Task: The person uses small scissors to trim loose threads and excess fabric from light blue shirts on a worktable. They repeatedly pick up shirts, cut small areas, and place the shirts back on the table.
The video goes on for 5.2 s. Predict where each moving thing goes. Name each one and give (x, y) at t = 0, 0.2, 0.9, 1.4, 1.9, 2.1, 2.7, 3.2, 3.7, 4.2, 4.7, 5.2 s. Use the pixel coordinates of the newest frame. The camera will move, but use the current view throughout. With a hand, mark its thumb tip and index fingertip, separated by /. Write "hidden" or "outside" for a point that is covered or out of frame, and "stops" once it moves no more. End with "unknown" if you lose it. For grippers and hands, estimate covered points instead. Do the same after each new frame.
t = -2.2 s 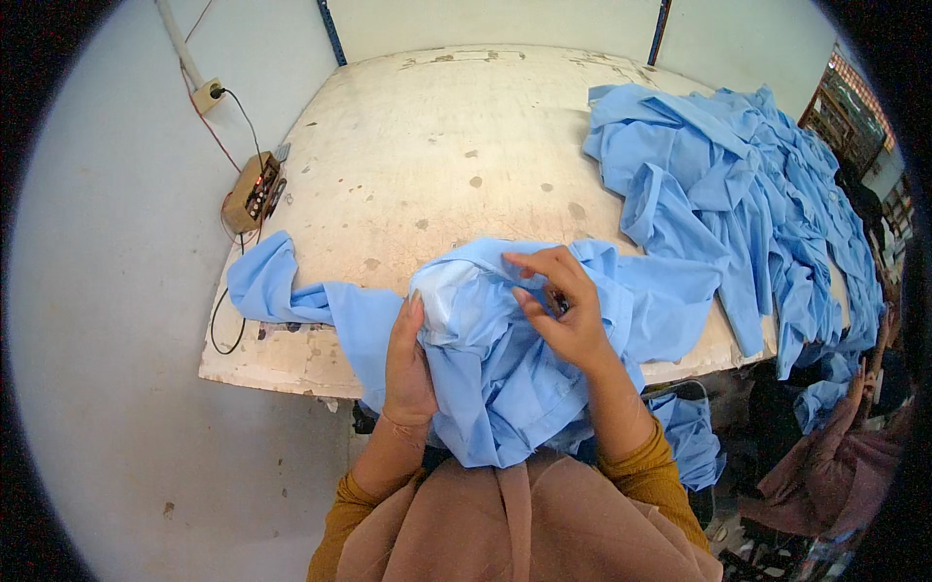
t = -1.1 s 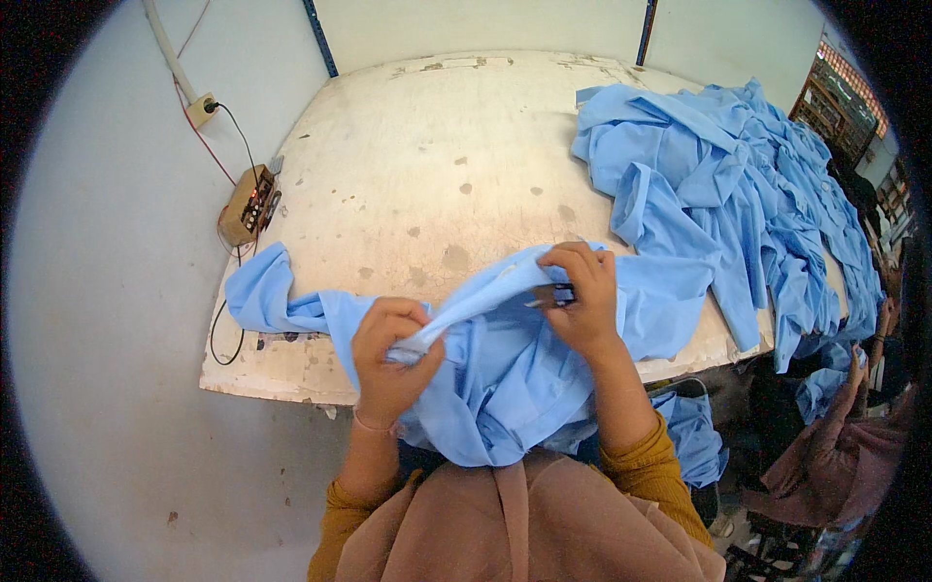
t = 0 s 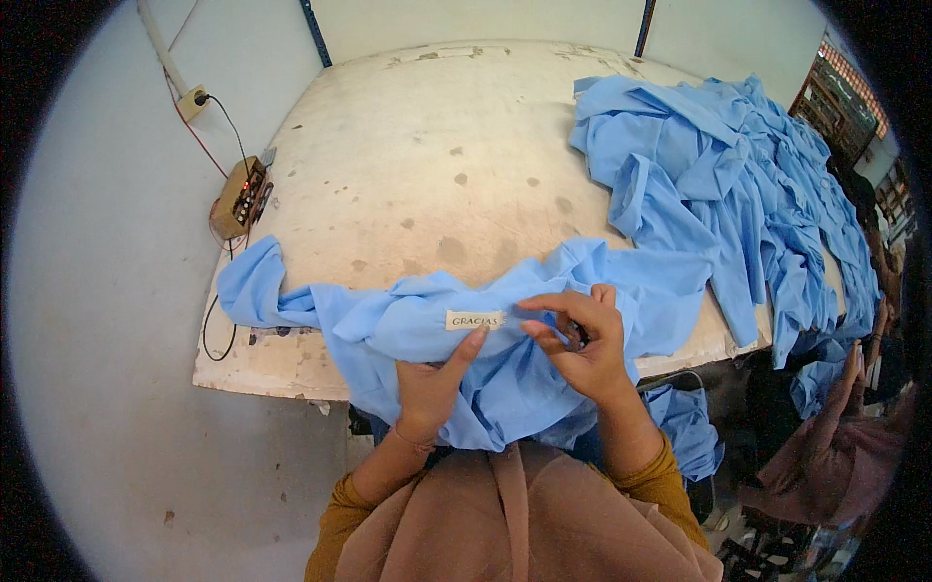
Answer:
small black thread snips: (571, 330) (561, 321) (524, 328) (489, 328) (489, 324) (543, 335) (558, 305) (551, 344) (539, 325) (546, 325) (571, 318) (555, 332)
left hand: (480, 334)/(464, 311) (488, 343)/(473, 318) (485, 348)/(472, 322) (486, 346)/(475, 324) (487, 348)/(472, 319) (473, 355)/(456, 319) (488, 326)/(492, 308) (466, 295)/(489, 312) (468, 298)/(489, 310) (472, 305)/(488, 325) (473, 302)/(489, 326) (463, 293)/(488, 306)
right hand: (521, 331)/(522, 314) (517, 313)/(521, 307) (520, 333)/(533, 336) (488, 338)/(510, 333) (491, 331)/(509, 330) (514, 345)/(522, 319) (538, 313)/(521, 294) (513, 332)/(516, 323) (547, 336)/(541, 319) (544, 334)/(544, 321) (544, 332)/(544, 313) (526, 337)/(518, 330)

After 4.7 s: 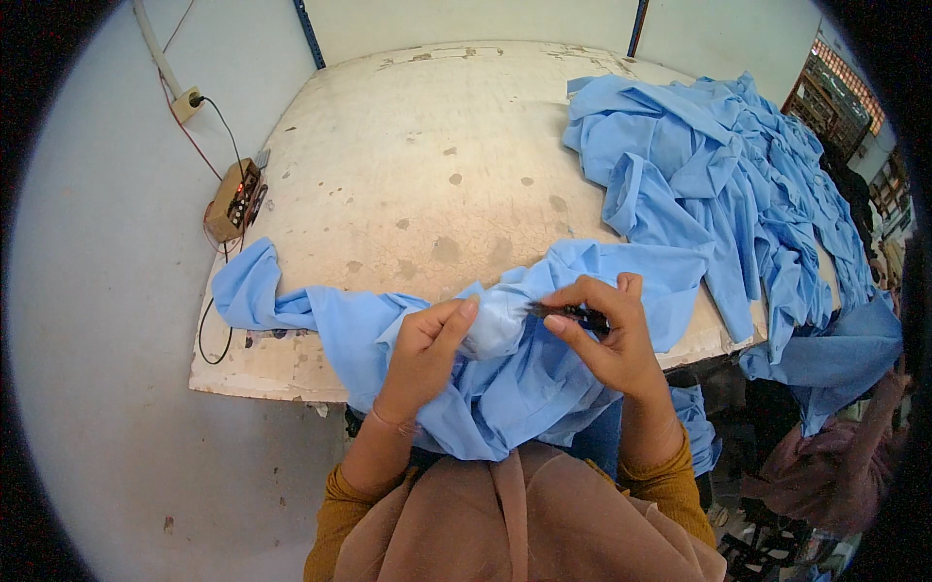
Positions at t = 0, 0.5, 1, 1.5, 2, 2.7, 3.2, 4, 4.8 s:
light blue shirt: (492, 364) (490, 364) (488, 367) (486, 367) (487, 367) (487, 359) (491, 358) (498, 350) (491, 345)
small black thread snips: (568, 314) (552, 329) (506, 324) (516, 331) (508, 339) (558, 389) (630, 329) (614, 309) (563, 249)
left hand: (470, 300)/(485, 324) (460, 292)/(485, 304) (460, 289)/(489, 298) (461, 291)/(490, 298) (461, 289)/(491, 297) (483, 285)/(492, 270) (460, 269)/(474, 270) (408, 246)/(419, 236) (415, 294)/(412, 281)
right hand: (541, 329)/(542, 310) (523, 334)/(515, 328) (508, 347)/(506, 317) (517, 345)/(512, 325) (511, 353)/(504, 334) (518, 389)/(506, 375) (602, 353)/(566, 327) (574, 320)/(574, 317) (526, 260)/(532, 252)

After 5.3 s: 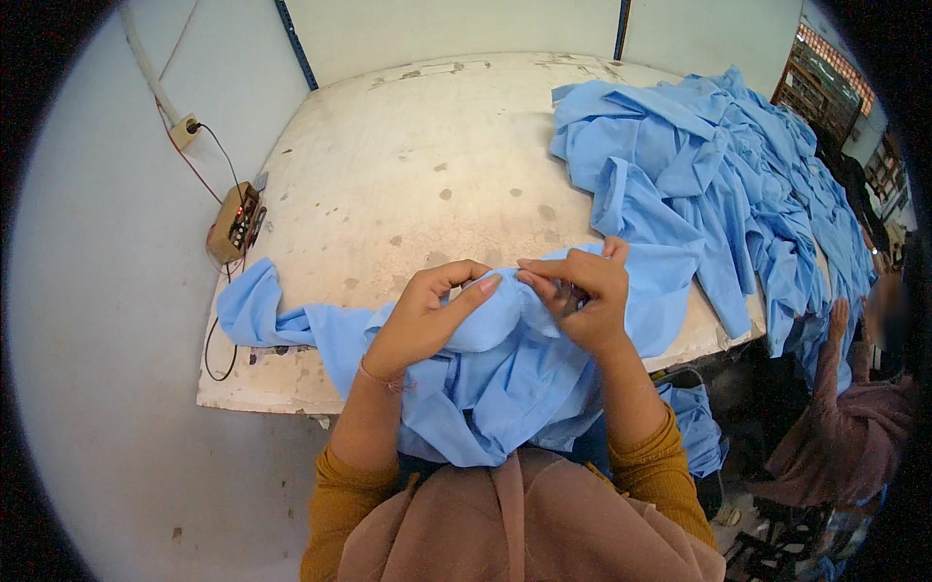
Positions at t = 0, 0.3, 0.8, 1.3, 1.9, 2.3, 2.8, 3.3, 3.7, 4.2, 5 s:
light blue shirt: (495, 361) (496, 363) (499, 362) (502, 362) (501, 361) (473, 346) (458, 367) (461, 349) (464, 365) (470, 359) (452, 345)
small black thread snips: (571, 295) (602, 310) (574, 287) (543, 291) (543, 286) (583, 240) (424, 317) (671, 317) (473, 310) (518, 274) (494, 325)
left hand: (495, 285)/(497, 289) (494, 292)/(498, 297) (494, 299)/(523, 277) (498, 296)/(523, 269) (498, 291)/(521, 261) (325, 257)/(265, 223) (384, 320)/(389, 317) (362, 307)/(380, 302) (430, 350)/(420, 330) (435, 364)/(431, 340) (401, 364)/(404, 357)
right hand: (525, 278)/(529, 273) (534, 300)/(540, 297) (545, 293)/(559, 282) (540, 299)/(567, 296) (539, 295)/(560, 288) (569, 259)/(570, 232) (435, 312)/(417, 299) (629, 357)/(608, 365) (438, 319)/(443, 313) (482, 270)/(485, 281) (474, 334)/(472, 301)

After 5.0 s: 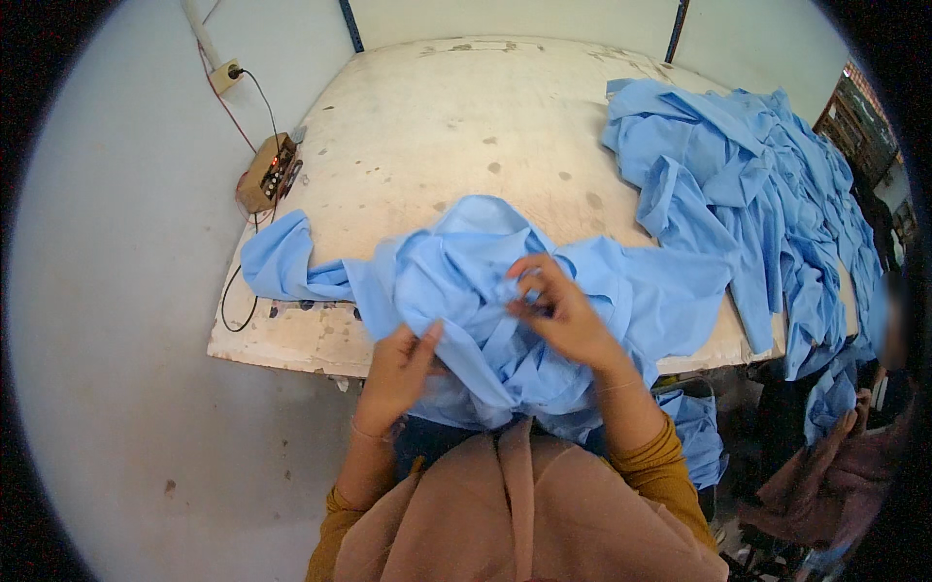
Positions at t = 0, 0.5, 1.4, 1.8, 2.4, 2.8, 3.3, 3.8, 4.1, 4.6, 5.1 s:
light blue shirt: (488, 320) (509, 322) (511, 320) (502, 330) (510, 314) (516, 311) (512, 314) (512, 316) stops
small black thread snips: (536, 304) (619, 272) (591, 279) (548, 314) (559, 308) (516, 351) (561, 347) (567, 352) (564, 396) (582, 392) (713, 359)
left hand: (434, 333)/(436, 327) (378, 294)/(387, 290) (451, 319)/(446, 321) (476, 332)/(462, 324) (501, 353)/(497, 341) (490, 333)/(488, 328) (455, 343)/(450, 319) (367, 308)/(342, 296) (479, 375)/(473, 367) (474, 381)/(471, 389) (474, 370)/(457, 348)
right hand: (514, 310)/(517, 277) (623, 273)/(622, 243) (585, 282)/(577, 255) (508, 325)/(504, 309) (546, 321)/(546, 310) (520, 362)/(536, 356) (542, 357)/(543, 341) (567, 360)/(549, 346) (564, 367)/(546, 357) (544, 390)/(538, 377) (669, 339)/(660, 332)

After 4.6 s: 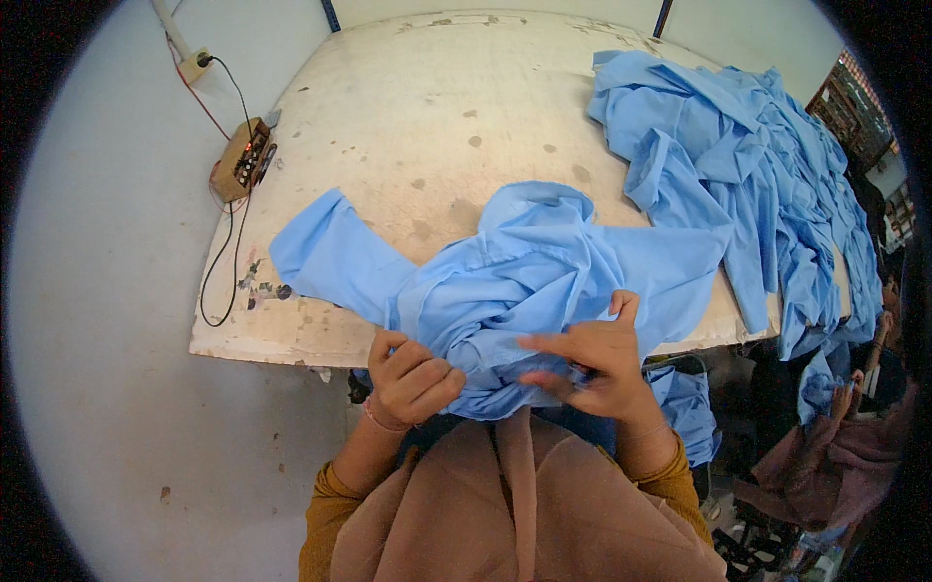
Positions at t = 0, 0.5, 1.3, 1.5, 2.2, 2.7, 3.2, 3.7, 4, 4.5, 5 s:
light blue shirt: (502, 298) (504, 301) (485, 306) (494, 299) (505, 261) (508, 297) (518, 301) (514, 294) (505, 279) (501, 267) (497, 280)
small black thread snips: (574, 378) (714, 346) (546, 299) (618, 245) (723, 174) (579, 290) (721, 349) (592, 348) (689, 303) (559, 329) (545, 329)
left hand: (459, 368)/(456, 377) (457, 358)/(439, 335) (442, 322)/(440, 292) (454, 318)/(458, 292) (420, 209)/(379, 200) (478, 298)/(458, 259) (502, 291)/(503, 264) (511, 254)/(508, 244) (314, 224)/(316, 218) (493, 313)/(500, 288) (490, 338)/(494, 285)
right hand: (533, 377)/(526, 364) (668, 323)/(657, 315) (539, 303)/(553, 281) (587, 237)/(585, 220) (712, 169)/(699, 149) (584, 296)/(580, 282) (677, 360)/(659, 344) (581, 352)/(590, 339) (651, 292)/(656, 298) (559, 340)/(544, 308) (544, 339)/(528, 310)

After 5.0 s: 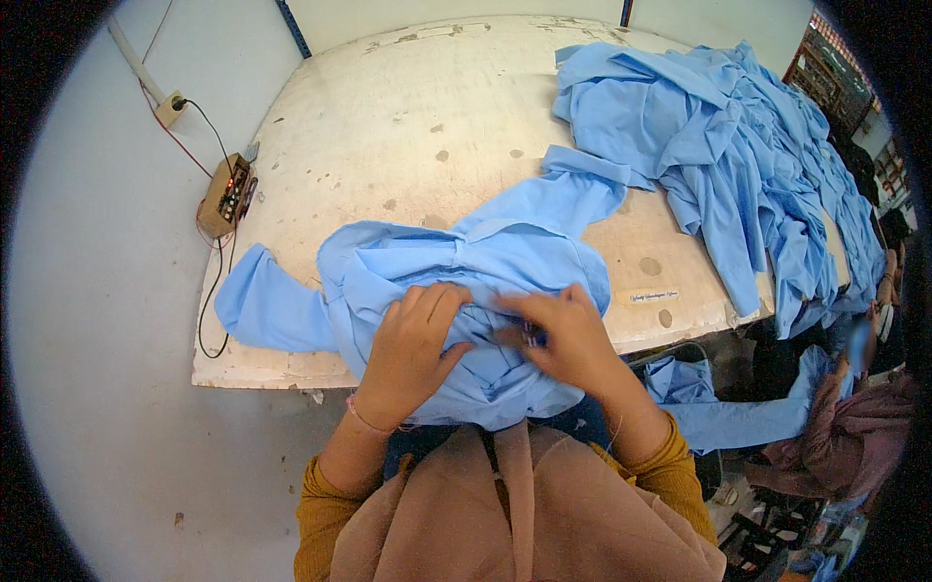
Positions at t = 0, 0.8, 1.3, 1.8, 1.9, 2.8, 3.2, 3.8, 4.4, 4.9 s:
light blue shirt: (469, 291) (469, 299) (465, 316) (464, 317) (469, 302) (469, 316) (469, 315) (467, 302) (461, 301) (458, 302)
small black thread snips: (521, 335) (522, 300) (504, 296) (527, 296) (542, 301) (538, 311) (515, 316) (541, 377) (533, 344) (555, 340)
left hand: (467, 349)/(464, 297) (472, 298)/(467, 275) (468, 280)/(462, 287) (478, 289)/(470, 284) (485, 305)/(478, 294) (481, 299)/(473, 318) (484, 300)/(479, 316) (468, 340)/(459, 340) (470, 360)/(475, 354) (455, 390)/(464, 380)
right hand: (522, 344)/(503, 318) (526, 306)/(517, 286) (503, 303)/(512, 298) (515, 311)/(522, 305) (522, 314)/(525, 306) (526, 321)/(540, 302) (513, 326)/(531, 310) (541, 341)/(527, 332) (515, 362)/(498, 334) (547, 335)/(526, 318)

